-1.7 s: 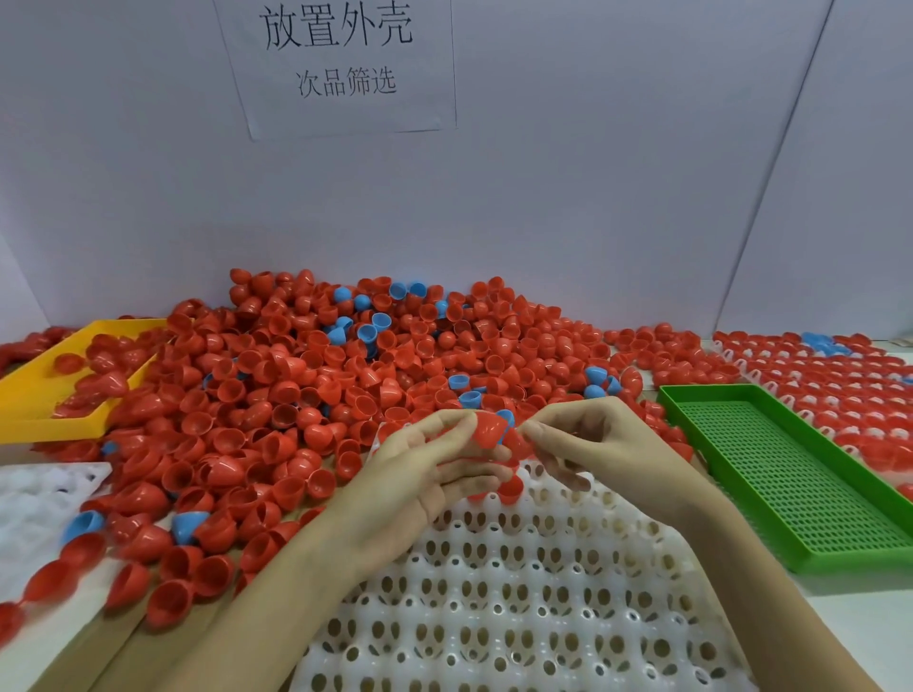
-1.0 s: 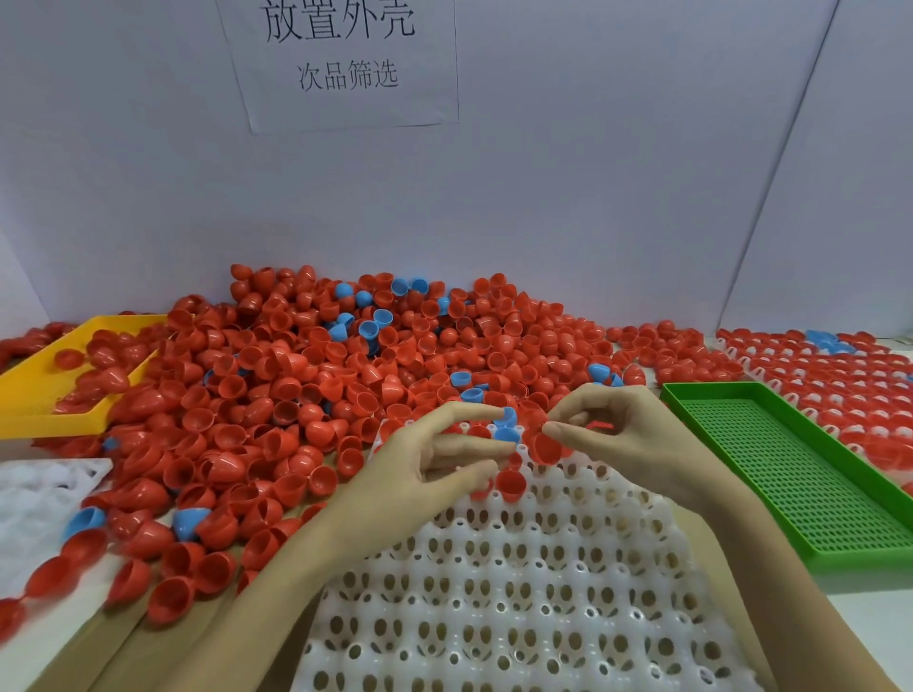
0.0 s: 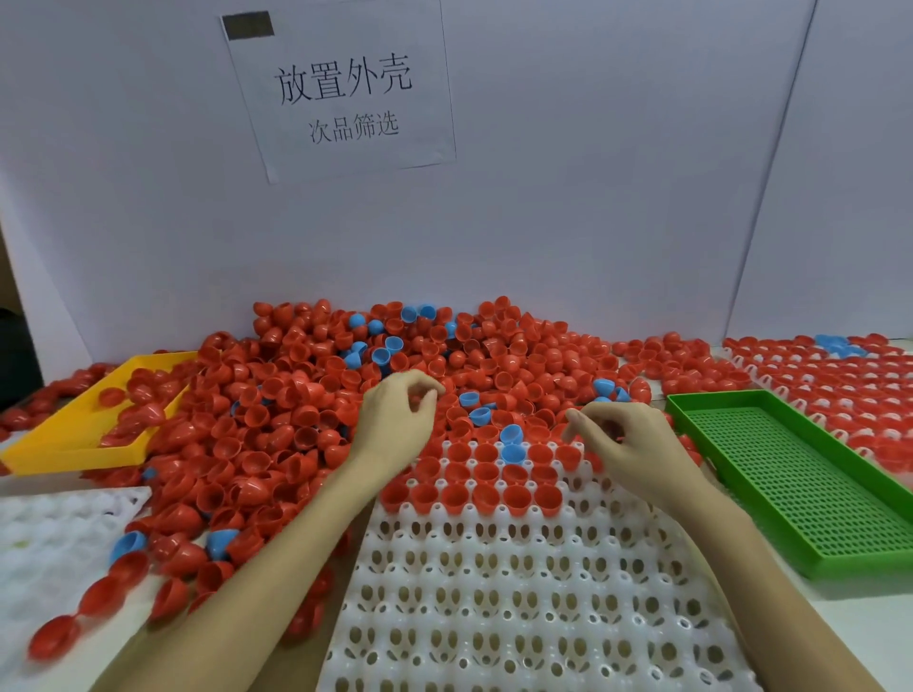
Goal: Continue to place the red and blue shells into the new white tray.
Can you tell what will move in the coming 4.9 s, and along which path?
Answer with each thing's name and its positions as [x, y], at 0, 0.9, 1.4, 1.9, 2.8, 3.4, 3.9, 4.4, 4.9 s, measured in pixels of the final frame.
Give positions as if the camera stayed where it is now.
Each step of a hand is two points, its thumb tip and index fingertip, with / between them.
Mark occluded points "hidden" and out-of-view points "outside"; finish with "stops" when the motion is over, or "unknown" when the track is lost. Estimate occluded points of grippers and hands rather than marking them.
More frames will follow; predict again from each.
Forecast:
red hinged plastic shell: hidden [523, 420] [520, 435] [534, 408] [502, 454] [562, 461] [575, 487] stops
left hand: [429, 390]/[444, 390] [495, 449]/[513, 426] [505, 480]/[519, 451] [301, 388]/[278, 366] [508, 481]/[494, 446] [490, 458]/[489, 429] [458, 464]/[460, 464] [523, 533]/[528, 468] [475, 384]/[477, 363]
right hand: [568, 413]/[563, 441] [534, 427]/[524, 399] [528, 426]/[514, 400] [559, 402]/[530, 383] [522, 449]/[504, 424] [572, 463]/[569, 464] [573, 474]/[573, 474] [566, 429]/[569, 460] [584, 400]/[577, 433]

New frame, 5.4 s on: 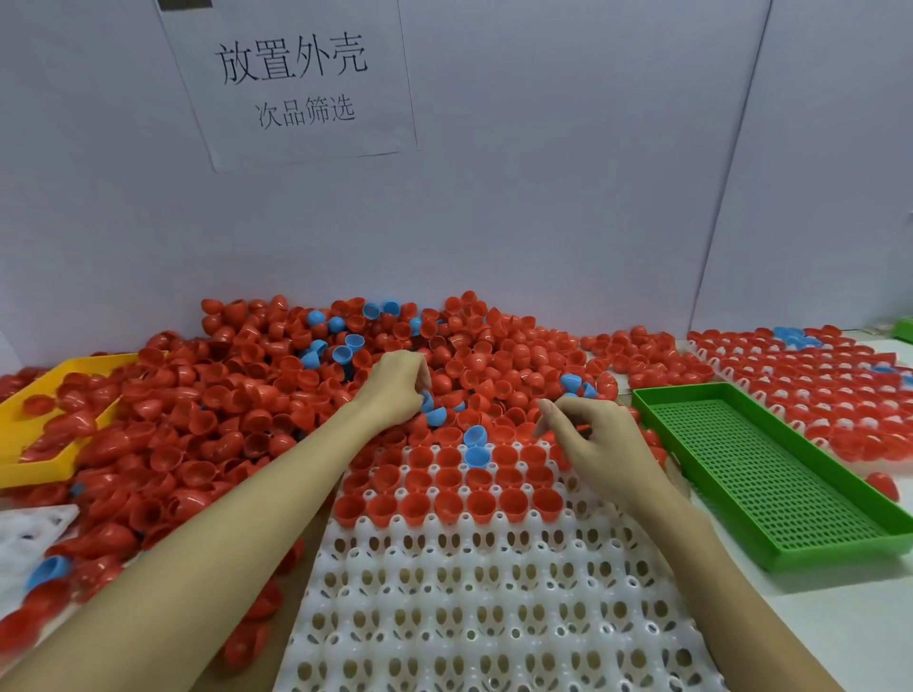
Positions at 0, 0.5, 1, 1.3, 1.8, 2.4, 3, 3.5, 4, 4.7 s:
red hinged plastic shell: hidden hidden hidden [443, 403] [483, 468] [481, 462] [484, 460] hidden hidden hidden
left hand: [412, 393]/[422, 387] [409, 395]/[419, 385] [405, 389]/[402, 334] [476, 413]/[458, 381] [512, 501]/[478, 425] [482, 466]/[469, 445] [495, 500]/[480, 429] [413, 453]/[412, 445] [451, 505]/[452, 446] [447, 508]/[443, 443]
right hand: [541, 401]/[535, 435] [545, 402]/[537, 437] [546, 403]/[538, 437] [539, 404]/[530, 425] [502, 460]/[480, 437] [510, 446]/[490, 450] [483, 467]/[479, 451] [566, 481]/[563, 474] [562, 486]/[561, 481] [552, 478]/[562, 477]

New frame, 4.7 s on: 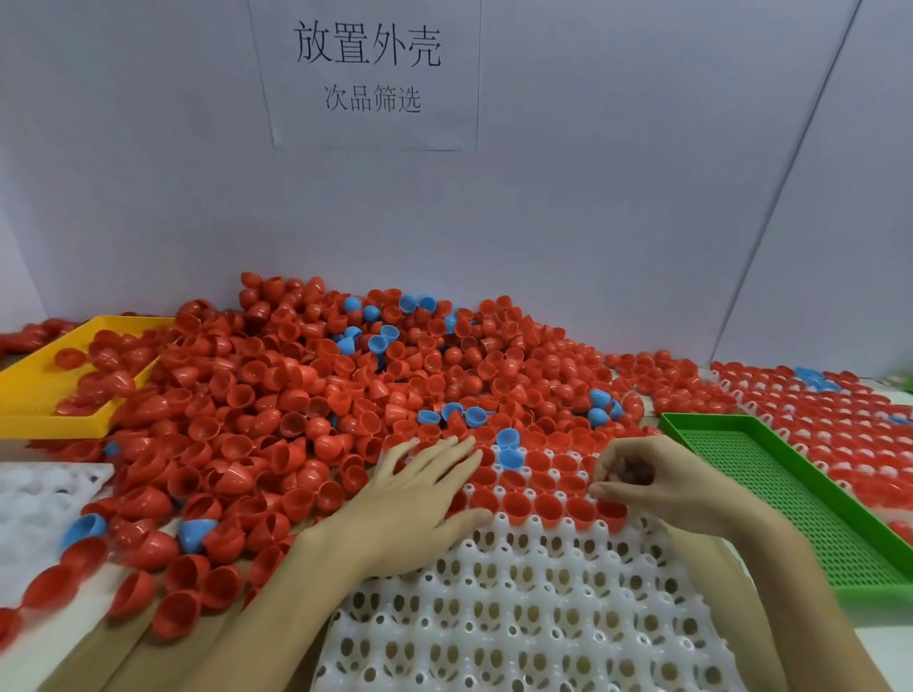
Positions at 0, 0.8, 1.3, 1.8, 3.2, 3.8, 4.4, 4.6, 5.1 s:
blue hinged plastic shell: [475, 417] [475, 417] [471, 393] [484, 393] [607, 487] hidden hidden hidden hidden
blue plastic shell: hidden hidden hidden hidden hidden [488, 428] [446, 425] [445, 426] [279, 385]
left hand: [488, 509]/[481, 444] [446, 446]/[453, 436] [421, 425]/[419, 422] [489, 438]/[474, 381] [371, 415]/[370, 395] [334, 416]/[336, 396] [466, 436]/[450, 372] [462, 434]/[450, 377] [296, 386]/[273, 341]
right hand: [589, 491]/[598, 491] [515, 401]/[500, 400] [500, 387]/[488, 382] [496, 418]/[484, 411] [608, 460]/[586, 452] [492, 405]/[468, 408] [470, 421]/[448, 400] [474, 425]/[455, 402] [481, 416]/[470, 386]

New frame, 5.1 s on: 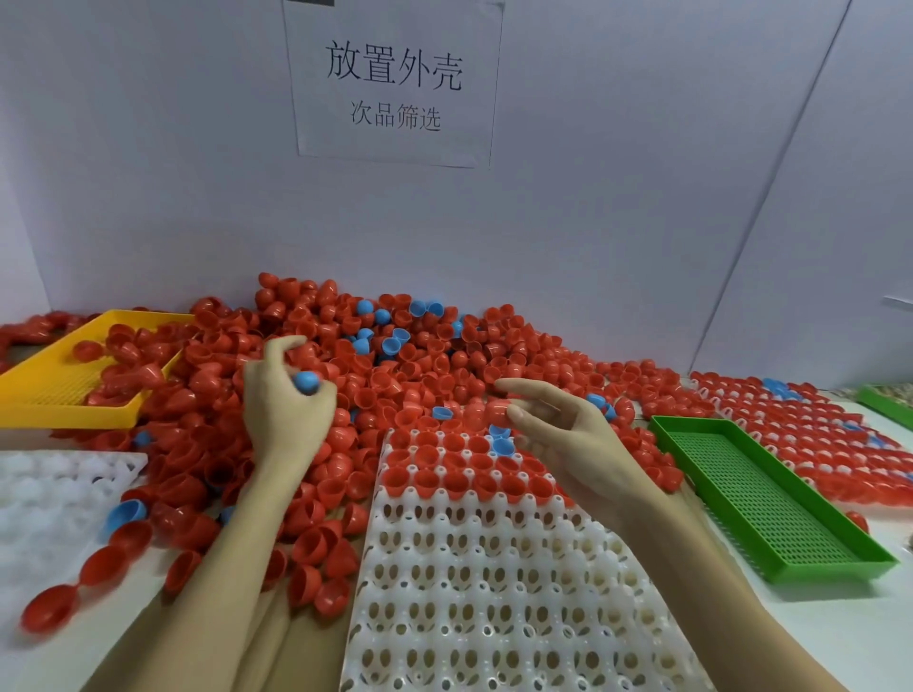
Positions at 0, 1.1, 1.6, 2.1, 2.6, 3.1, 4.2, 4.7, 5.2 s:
blue plastic shell: [305, 381] [224, 394] stops
red hinged plastic shell: [494, 411] [377, 524] [422, 500] stops
red hinged plastic shell: hidden hidden hidden hidden [459, 395] [524, 443] [522, 463] [530, 450] [486, 469]
left hand: [328, 381]/[307, 339] [356, 414]/[360, 381] [355, 416]/[359, 397] [390, 417]/[386, 387] [451, 417]/[436, 379] [498, 425]/[517, 435] [437, 389]/[429, 405] [395, 410]/[388, 435] [406, 421]/[407, 434]
right hand: [508, 411]/[498, 384] [387, 528]/[372, 514] [463, 451]/[456, 465] [619, 398]/[591, 407] [619, 400]/[591, 411] [543, 461]/[525, 415] [528, 469]/[516, 464] [537, 453]/[525, 448] [495, 463]/[481, 458]

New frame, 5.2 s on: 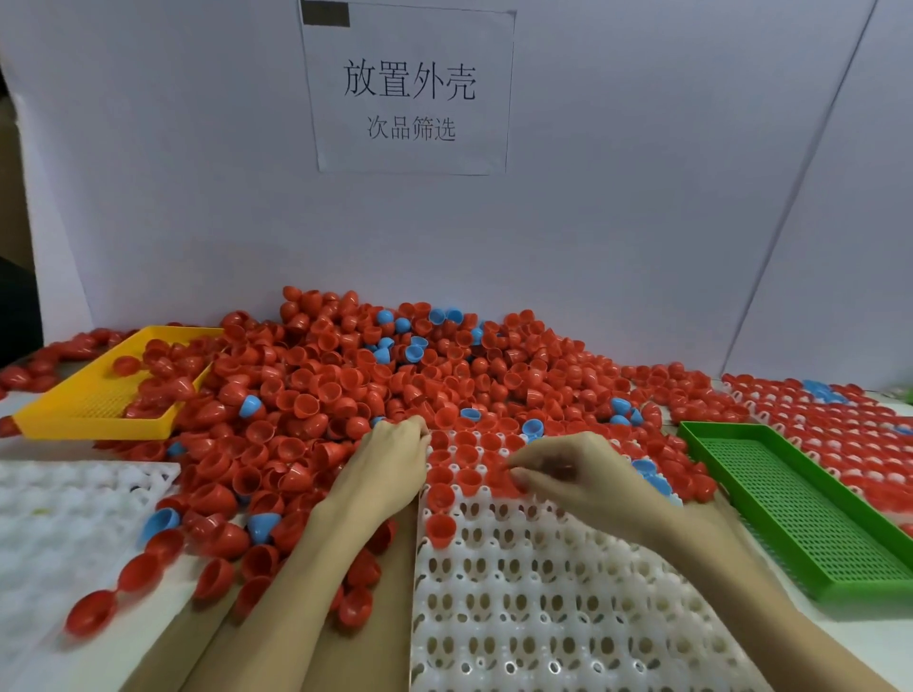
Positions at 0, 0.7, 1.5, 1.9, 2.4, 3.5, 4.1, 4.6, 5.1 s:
red hinged plastic shell: [506, 479] [474, 518] stops
red hinged plastic shell: hidden hidden hidden [433, 410] [575, 475] [555, 451] [524, 485] [505, 517] [505, 517]
left hand: [426, 431]/[427, 443] [406, 417]/[422, 391] [417, 421]/[402, 398] [448, 419]/[435, 409] [570, 475]/[571, 447] [541, 421]/[538, 439] [488, 422]/[491, 403] [406, 433]/[411, 403] [408, 440]/[402, 438]
right hand: [516, 473]/[502, 468] [594, 420]/[577, 432] [637, 419]/[613, 430] [636, 421]/[612, 434] [586, 483]/[561, 442] [567, 455]/[560, 458] [535, 488]/[538, 489] [528, 497]/[519, 502] [561, 468]/[544, 482]

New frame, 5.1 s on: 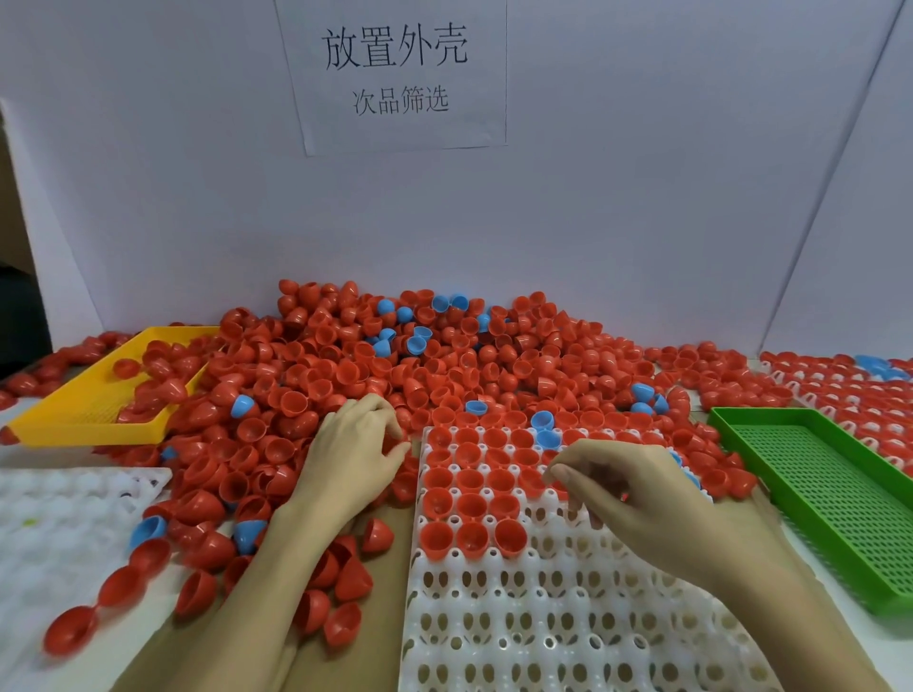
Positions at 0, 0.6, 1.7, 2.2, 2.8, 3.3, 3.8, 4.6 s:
red hinged plastic shell: hidden hidden [503, 426] [451, 442] [403, 413] [500, 421] [524, 442] [496, 427]
red plastic shell: hidden hidden [566, 424] [424, 387] [384, 368] hidden hidden hidden
left hand: [406, 437]/[400, 435] [401, 437]/[398, 422] [501, 413]/[512, 417] [465, 431]/[450, 424] [436, 414]/[404, 396] [499, 423]/[491, 388] [507, 412]/[519, 401] [502, 393]/[517, 469]
right hand: [564, 470]/[548, 483] [564, 468]/[549, 482] [578, 448]/[563, 399] [433, 412]/[423, 373] [401, 361]/[380, 355] [516, 419]/[495, 385] [540, 446]/[531, 442] [531, 451]/[513, 415]

